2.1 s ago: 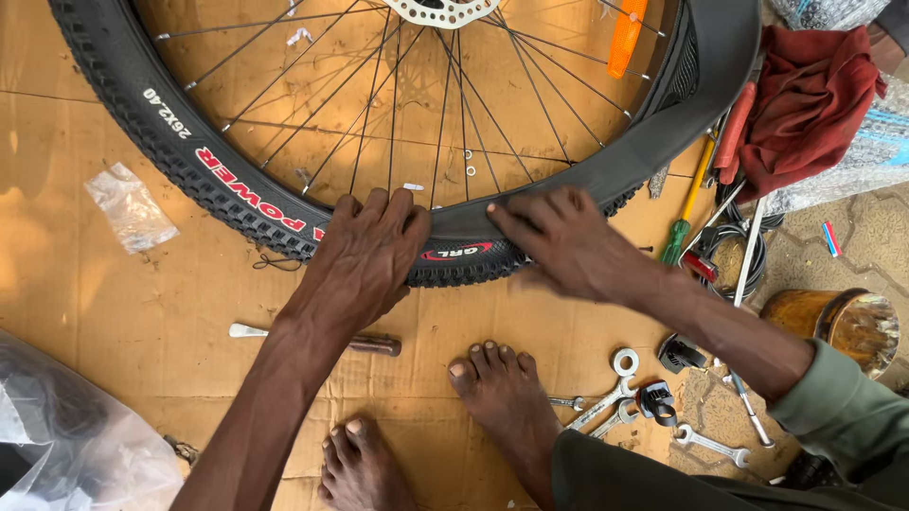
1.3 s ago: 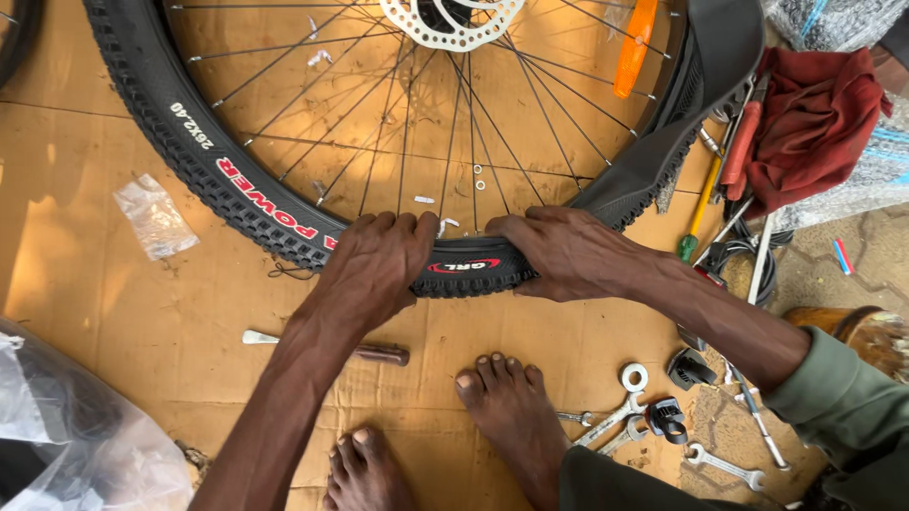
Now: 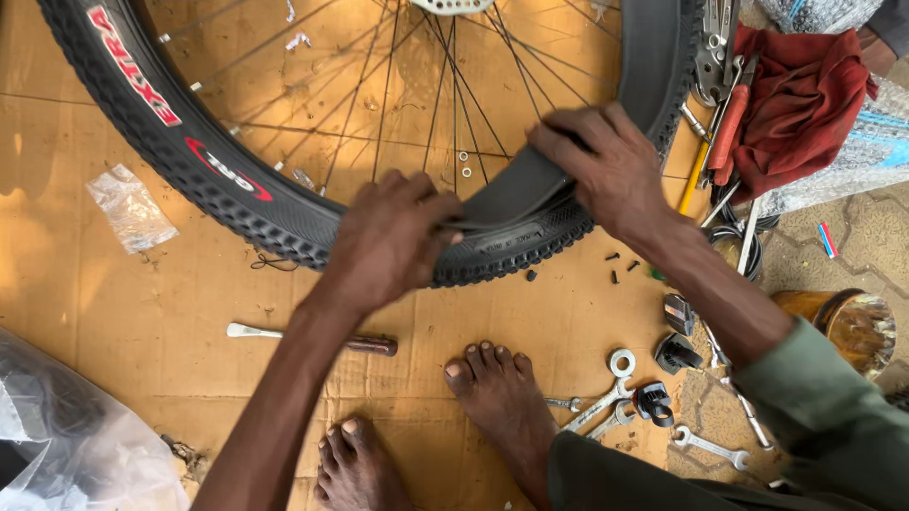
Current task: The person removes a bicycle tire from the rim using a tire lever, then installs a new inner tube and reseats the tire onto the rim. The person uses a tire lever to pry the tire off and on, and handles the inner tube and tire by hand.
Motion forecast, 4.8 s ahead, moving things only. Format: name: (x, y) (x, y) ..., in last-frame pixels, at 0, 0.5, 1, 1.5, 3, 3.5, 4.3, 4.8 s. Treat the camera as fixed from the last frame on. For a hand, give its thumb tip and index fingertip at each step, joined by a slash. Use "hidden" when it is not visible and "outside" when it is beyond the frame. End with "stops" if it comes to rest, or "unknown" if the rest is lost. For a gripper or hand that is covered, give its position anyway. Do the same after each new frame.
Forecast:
bicycle wheel with knobby black tire: (419, 88) (404, 76) (400, 94) (403, 107) (413, 95) (414, 101) (412, 104) (409, 107)
black rubber inner tube: (625, 114) (603, 152) (607, 146) (606, 156) (640, 112) (581, 143) (504, 164) (514, 211)
left hand: (461, 246)/(449, 221) (388, 224)/(387, 211) (395, 236)/(399, 219) (414, 253)/(406, 215) (363, 298)/(398, 249) (448, 319)/(446, 226) (390, 234)/(403, 222) (424, 275)/(401, 224)
right hand: (578, 158)/(534, 134) (621, 161)/(578, 143) (566, 236)/(530, 194) (540, 254)/(509, 220) (498, 291)/(485, 239) (599, 203)/(545, 187) (564, 111)/(527, 109) (576, 269)/(540, 200)

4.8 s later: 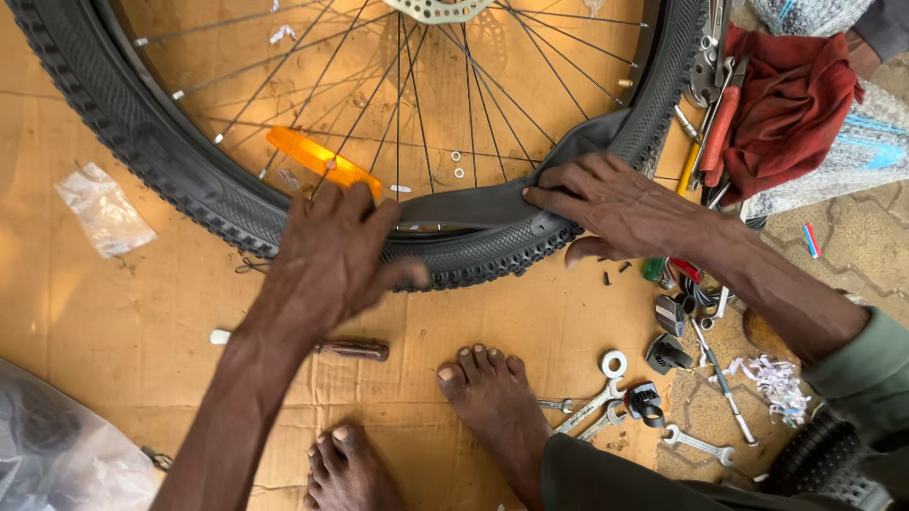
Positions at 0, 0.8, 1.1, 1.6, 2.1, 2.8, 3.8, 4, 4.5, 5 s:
bicycle wheel with knobby black tire: (398, 92) (403, 98) (404, 96) (407, 101) (409, 102) (419, 102) (435, 82) (435, 77) (437, 73) (434, 80)
black rubber inner tube: (504, 203) (471, 232) (466, 231) (460, 235) (446, 235) hidden hidden hidden hidden hidden
left hand: (411, 266)/(387, 213) (374, 298)/(363, 229) (375, 299)/(367, 228) (376, 305)/(371, 239) (372, 303)/(363, 245) (370, 277)/(374, 261) (210, 176)/(160, 195) (255, 177)/(224, 201) (235, 178)/(221, 173) (107, 73)/(84, 93)
right hand: (565, 263)/(530, 193) (555, 262)/(542, 218) (557, 270)/(534, 218) (611, 248)/(599, 196) (534, 288)/(505, 213) (507, 294)/(489, 260) (429, 280)/(418, 230) (402, 268)/(395, 238) (375, 264)/(380, 233) (403, 266)/(396, 230)

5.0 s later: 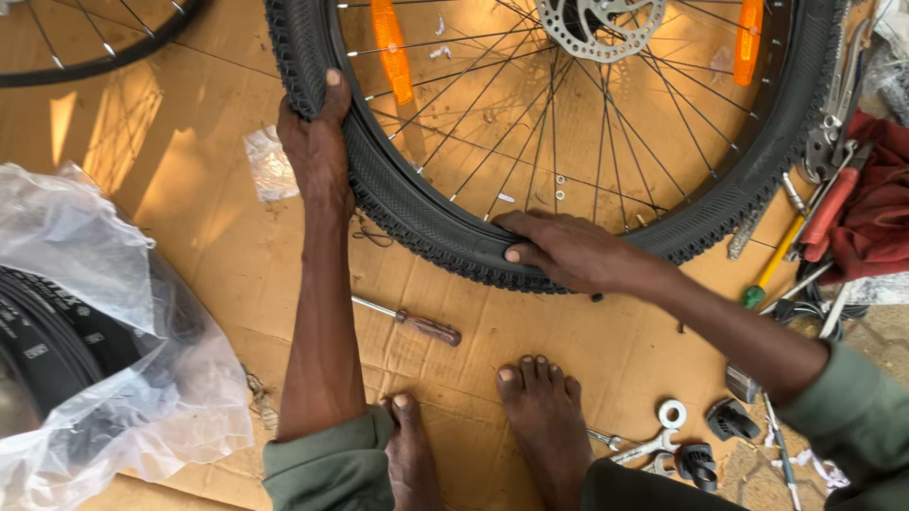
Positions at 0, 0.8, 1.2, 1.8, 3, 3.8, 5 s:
left hand: (339, 57)/(304, 71) (326, 3)/(267, 18) outside/(284, 2) outside/(257, 13) (414, 158)/(385, 157) (392, 164)/(373, 185) (375, 127)/(361, 146)
right hand: (502, 251)/(499, 222) (506, 249)/(512, 205) (484, 251)/(480, 234) (537, 228)/(543, 188) (439, 224)/(450, 207) (486, 242)/(485, 220) (469, 231)/(474, 203)

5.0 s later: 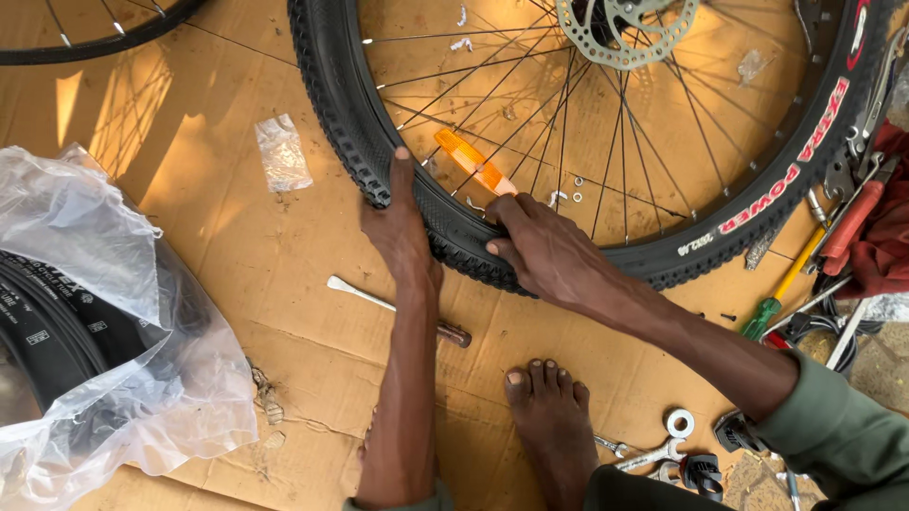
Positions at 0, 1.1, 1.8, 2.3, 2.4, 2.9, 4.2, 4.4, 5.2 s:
bicycle wheel with knobby black tire: (596, 108) (591, 108) (594, 93) (604, 84) (609, 79) stops
left hand: (400, 133)/(382, 149) (370, 83)/(311, 107) (434, 163)/(406, 151) (426, 148)/(399, 129) (426, 142)/(400, 123) (425, 148)/(407, 130) (439, 148)/(413, 144) (435, 150)/(412, 143) (400, 78)/(343, 104)
right hand: (490, 243)/(496, 213) (511, 300)/(524, 230) (457, 221)/(456, 212) (454, 214)/(459, 198) (453, 210)/(458, 198) (454, 200)/(463, 192) (456, 210)/(450, 213) (448, 208)/(449, 202) (474, 237)/(494, 182)

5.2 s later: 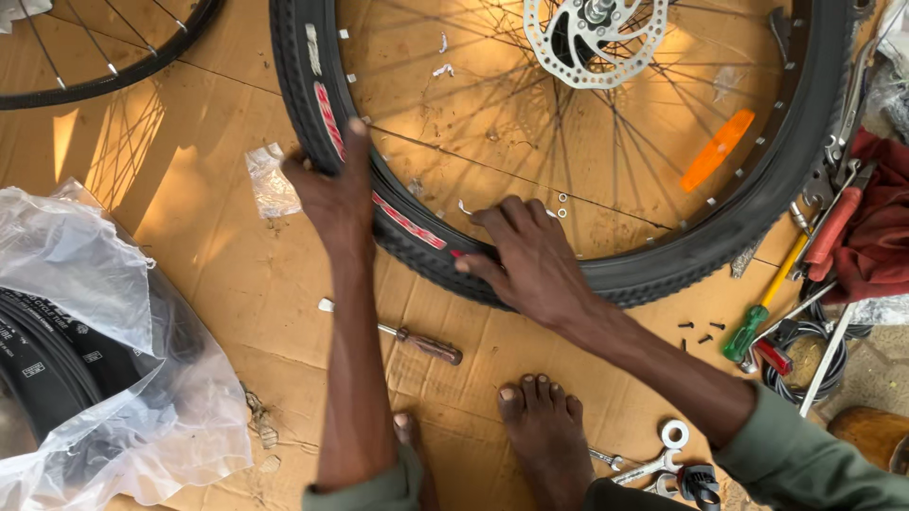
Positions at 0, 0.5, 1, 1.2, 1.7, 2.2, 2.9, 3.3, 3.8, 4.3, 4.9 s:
bicycle wheel with knobby black tire: (571, 116) (572, 122) (569, 114) (574, 111) (581, 99) (575, 122) (570, 119) (564, 119) (564, 116) (563, 108) (573, 119)
metal tire lever with brown handle: (393, 332) (393, 332) (393, 332) (393, 332) (393, 332) (393, 332) (432, 354) (552, 273) (514, 215) (482, 170) (420, 279)
left hand: (374, 120)/(323, 144) (419, 183)/(385, 187) (415, 182)/(391, 175) (414, 182)/(392, 172) (408, 170)/(382, 163) (377, 132)/(314, 134) (420, 179)/(368, 176) (416, 178)/(375, 177) (417, 175)/(372, 171) (412, 176)/(368, 160) (378, 179)/(361, 169)
right hand: (450, 265)/(467, 212) (440, 244)/(454, 214) (416, 225)/(414, 231) (417, 223)/(417, 222) (419, 222)/(429, 216) (428, 285)/(425, 256) (449, 377)/(451, 364) (593, 318)/(552, 289) (532, 224)/(517, 215) (495, 172)/(475, 171) (406, 314)/(419, 257)

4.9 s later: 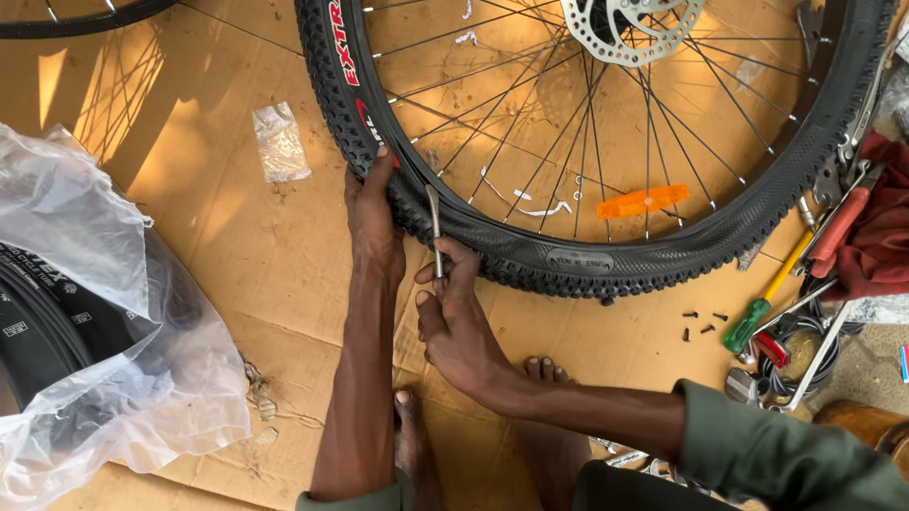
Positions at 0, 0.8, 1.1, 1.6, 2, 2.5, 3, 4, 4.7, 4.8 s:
metal tire lever with brown handle: (438, 258) (581, 207) (551, 195) (492, 308) (557, 249) (542, 180) (483, 236) (465, 319) stops
left hand: (398, 154)/(377, 143) (398, 142)/(379, 132) (397, 139)/(376, 127) (403, 143)/(383, 130) (396, 97)/(355, 114) (432, 153)/(389, 148) (429, 157)/(387, 140) (426, 147)/(400, 155) (430, 144)/(366, 172) (413, 104)/(329, 126)
right hand: (421, 293)/(436, 236) (587, 202)/(559, 203) (551, 193)/(533, 196) (474, 331)/(477, 304) (562, 266)/(544, 230) (540, 181)/(507, 180) (469, 254)/(469, 221) (478, 236)/(478, 197) (455, 276)/(477, 189) (457, 279)/(469, 200)

